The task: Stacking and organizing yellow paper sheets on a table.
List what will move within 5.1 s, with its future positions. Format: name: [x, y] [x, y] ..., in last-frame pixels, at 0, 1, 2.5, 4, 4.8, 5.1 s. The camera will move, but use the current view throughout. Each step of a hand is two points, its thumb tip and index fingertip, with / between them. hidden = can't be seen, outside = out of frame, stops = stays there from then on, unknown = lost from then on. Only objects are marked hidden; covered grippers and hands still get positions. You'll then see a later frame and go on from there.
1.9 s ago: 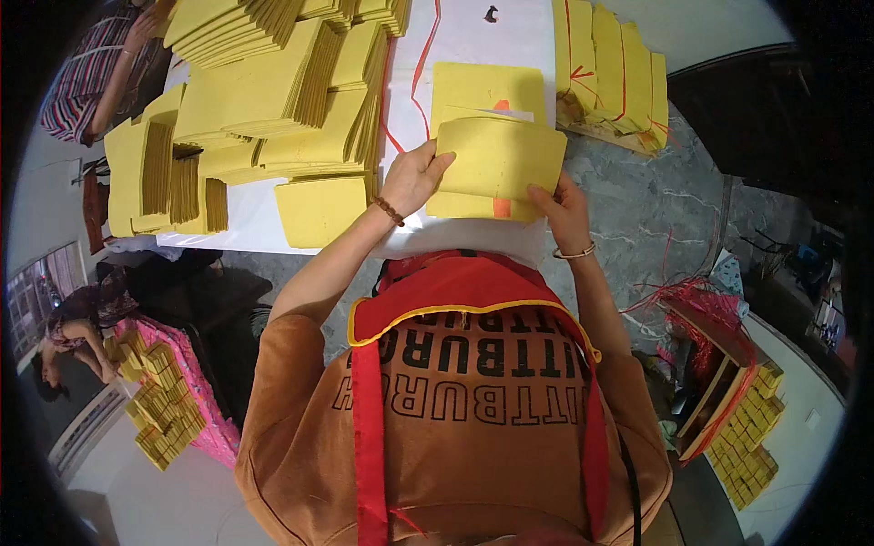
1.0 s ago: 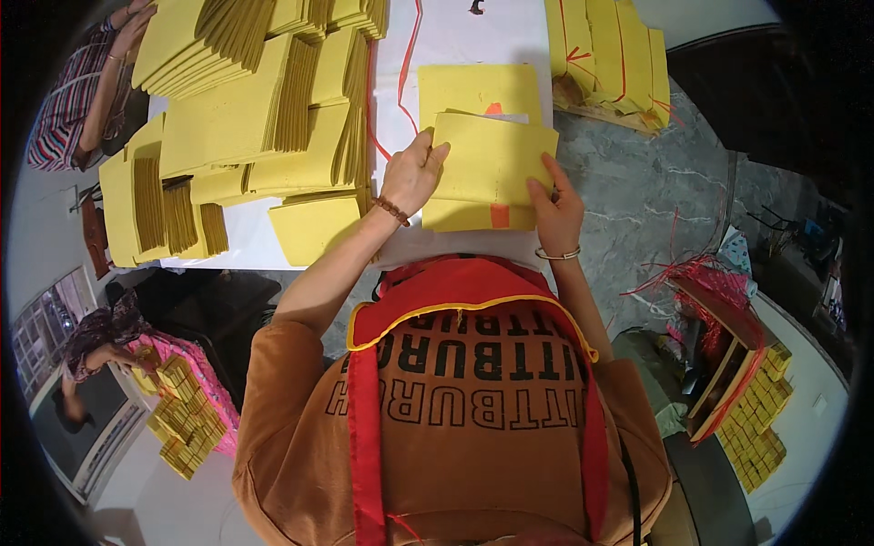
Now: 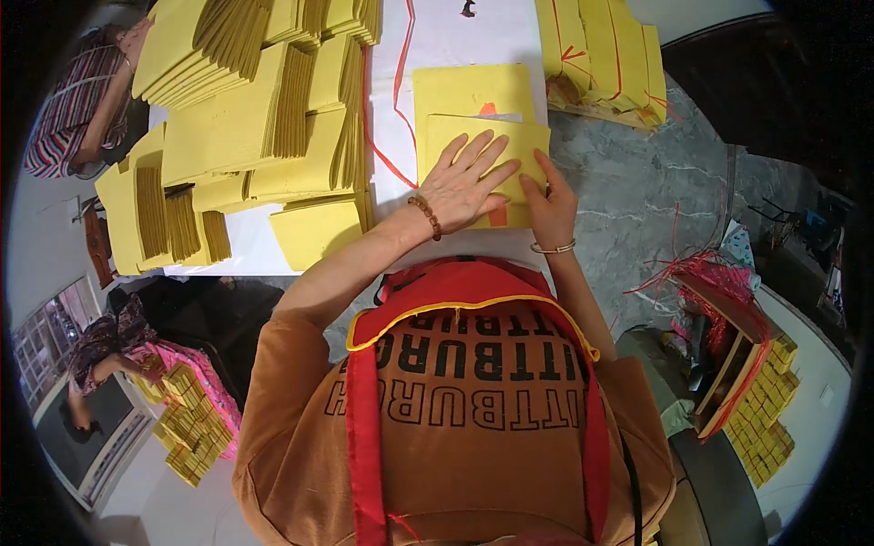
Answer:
yellow paper sheets with silver foil: [488, 158] [490, 161] [329, 235] [318, 240] stops
yellow paper sheets with silver foil: [472, 90] [472, 90] [472, 90] [476, 148] stops
left hand: [499, 202]/[515, 163] [493, 202]/[501, 155] [359, 259]/[341, 226] [457, 221]/[457, 205] [452, 205]/[452, 200] [450, 200]/[449, 199]
right hand: [525, 178]/[536, 154] [497, 227]/[499, 191] [569, 170]/[570, 157] [522, 193]/[522, 188] stops

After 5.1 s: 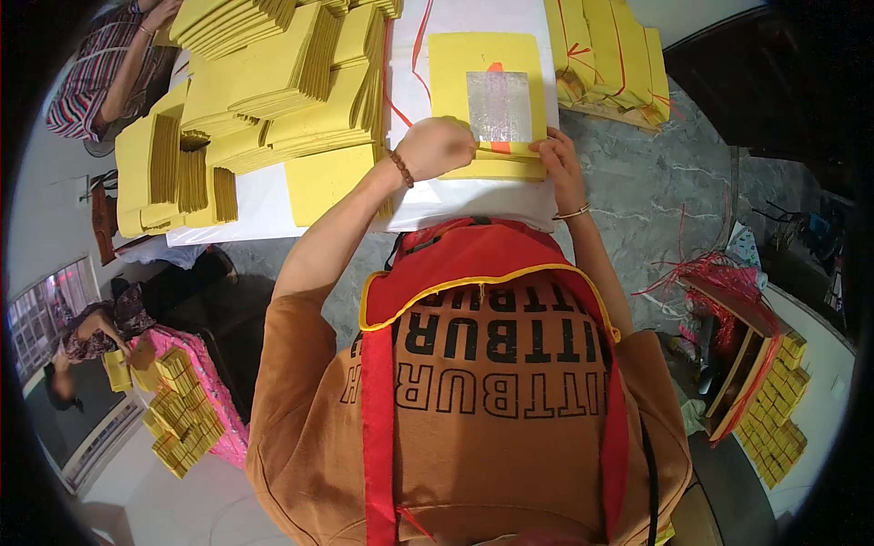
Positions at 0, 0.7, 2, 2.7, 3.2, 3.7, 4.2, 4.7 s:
yellow paper sheets with silver foil: [488, 100] [488, 93] [494, 116] [491, 117] [491, 118] [491, 114] [493, 115] [407, 180]
left hand: [465, 153]/[463, 153] [462, 167]/[467, 120] [445, 113]/[432, 128] [443, 108]/[429, 105] [502, 142]/[499, 106] [495, 155]/[500, 116] [490, 147]/[498, 113] [384, 206]/[398, 175]
right hand: [538, 149]/[533, 148] [531, 143]/[531, 139] [525, 131]/[549, 101] [528, 129]/[539, 110] [525, 133]/[541, 107] [494, 180]/[506, 140] [535, 168]/[536, 134] [551, 155]/[566, 122]

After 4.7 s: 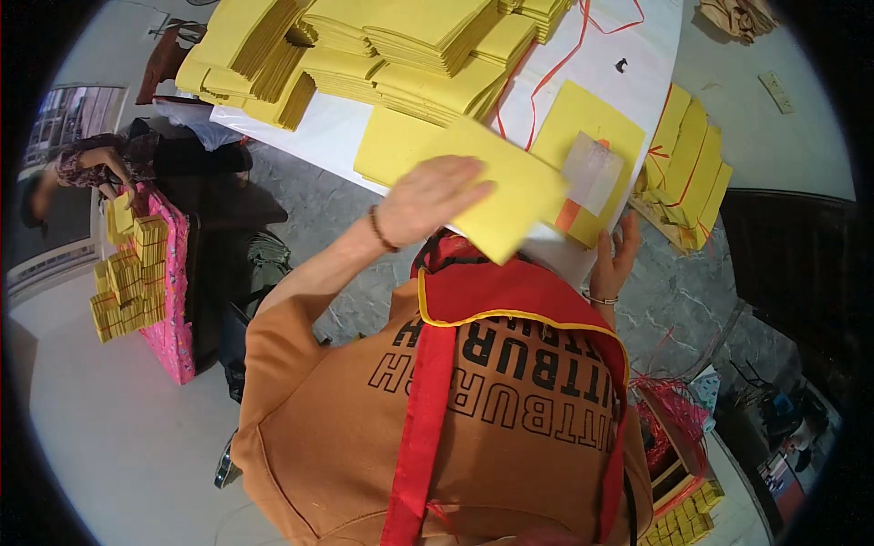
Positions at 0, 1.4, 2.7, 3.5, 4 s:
yellow paper sheets with silver foil: [489, 188] [412, 151] stops
yellow paper sheets with silver foil: [590, 161] [576, 164] [580, 157] [563, 194] [571, 171]
left hand: [456, 199]/[486, 180] [538, 216]/[554, 202] [545, 197]/[544, 193] [507, 196]/[526, 193] [535, 156]/[526, 155]
right hand: [603, 232]/[629, 212] [589, 226]/[596, 210] [585, 222]/[591, 212] [574, 243]/[580, 228] [592, 204]/[612, 189]

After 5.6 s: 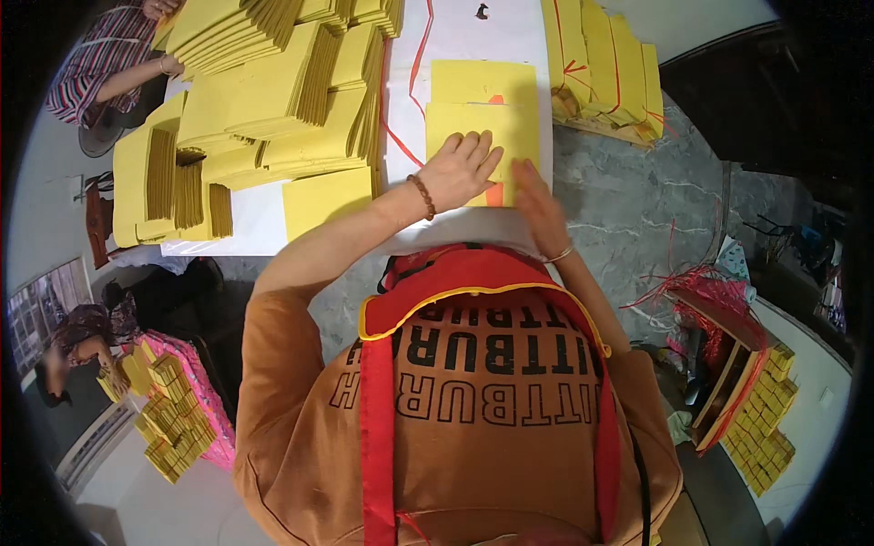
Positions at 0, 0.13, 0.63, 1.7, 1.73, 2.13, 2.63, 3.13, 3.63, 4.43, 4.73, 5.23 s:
yellow paper sheets with silver foil: [482, 141] [480, 141] [332, 216] [325, 208] stops
yellow paper sheets with silver foil: [483, 82] [483, 82] [483, 82] [483, 82] [483, 82] [486, 130] [486, 127] [487, 122] [487, 119] [489, 142] stops
left hand: [487, 182]/[499, 146] [483, 170]/[500, 138] [320, 239]/[327, 208] [411, 211]/[423, 186] [436, 206]/[445, 185] [472, 193]/[470, 185] [467, 183]/[466, 183] [464, 176]/[467, 175] [429, 162]/[459, 140] [449, 150]/[446, 145] [448, 150]/[447, 144] [447, 149]/[432, 139]
right hand: [511, 200]/[519, 165] [544, 183]/[544, 154] [532, 186]/[533, 164] [519, 178]/[516, 163] [519, 178]/[516, 163] [526, 170]/[518, 162] [543, 158]/[520, 163] [553, 159]/[526, 159] [526, 172]/[524, 156] [523, 163]/[529, 138] stops

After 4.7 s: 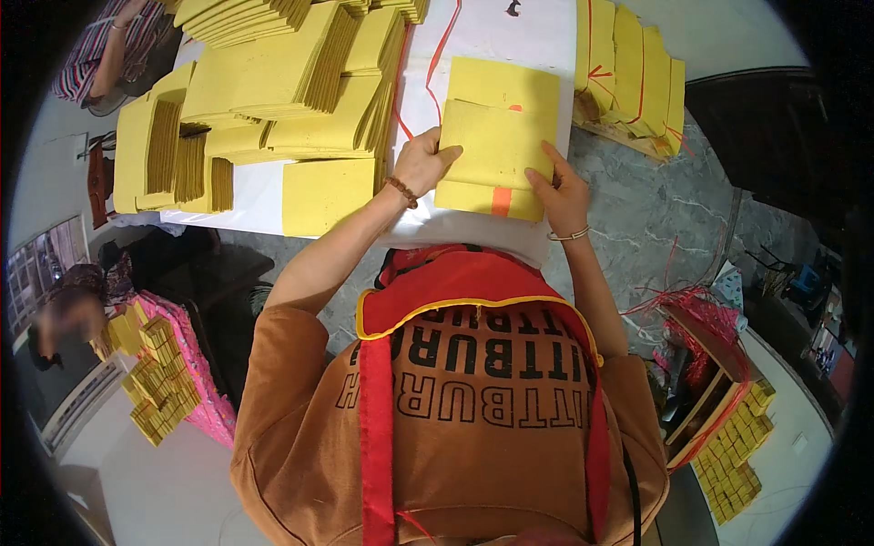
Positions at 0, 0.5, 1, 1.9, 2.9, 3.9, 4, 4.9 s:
yellow paper sheets with silver foil: [498, 145] [496, 144] [496, 146] [501, 145] [341, 193] [323, 196] stops
yellow paper sheets with silver foil: [505, 82] [505, 82] [505, 82] [505, 82] [505, 82] [501, 128] stops
left hand: [458, 148]/[459, 140] [457, 147]/[443, 134] [510, 175]/[514, 139] [498, 174]/[515, 141] [334, 232]/[347, 190] [483, 192]/[479, 185] [483, 189]/[478, 184] [478, 205]/[497, 194]
right hand: [529, 172]/[544, 145] [528, 173]/[543, 147] [527, 172]/[541, 145] [558, 182]/[561, 161] [546, 183]/[545, 171] [552, 171]/[533, 174] [554, 169]/[534, 174] [530, 188]/[532, 175]

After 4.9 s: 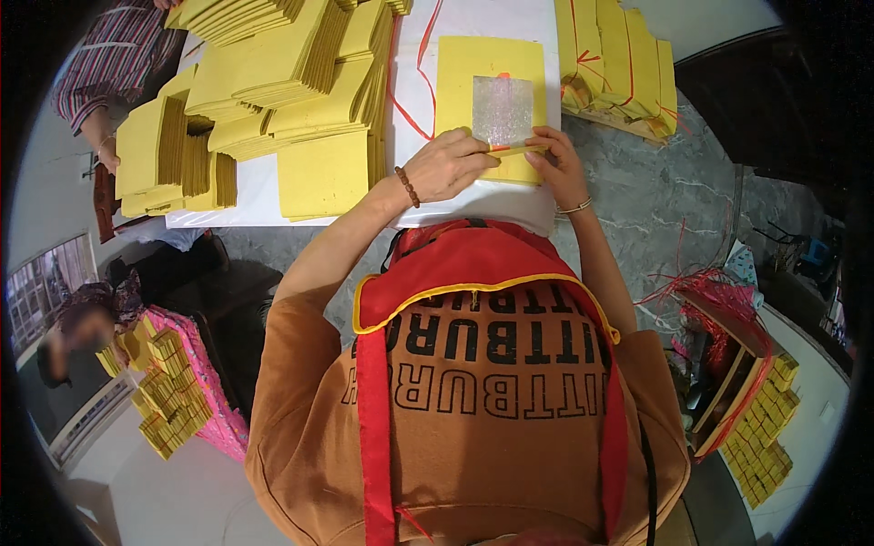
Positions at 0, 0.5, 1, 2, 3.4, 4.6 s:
yellow paper sheets with silver foil: [492, 101] [491, 99] [492, 97] [495, 148] [491, 114] [508, 105]
left hand: [478, 175]/[495, 162] [472, 184]/[499, 161] [478, 170]/[491, 158] [437, 168]/[463, 159] [506, 146]/[506, 111] [506, 126]/[510, 97]
right hand: [528, 157]/[528, 144] [529, 155]/[529, 143] [532, 156]/[533, 144] [530, 189]/[522, 171] [525, 135]/[540, 112] [565, 103]/[569, 80]

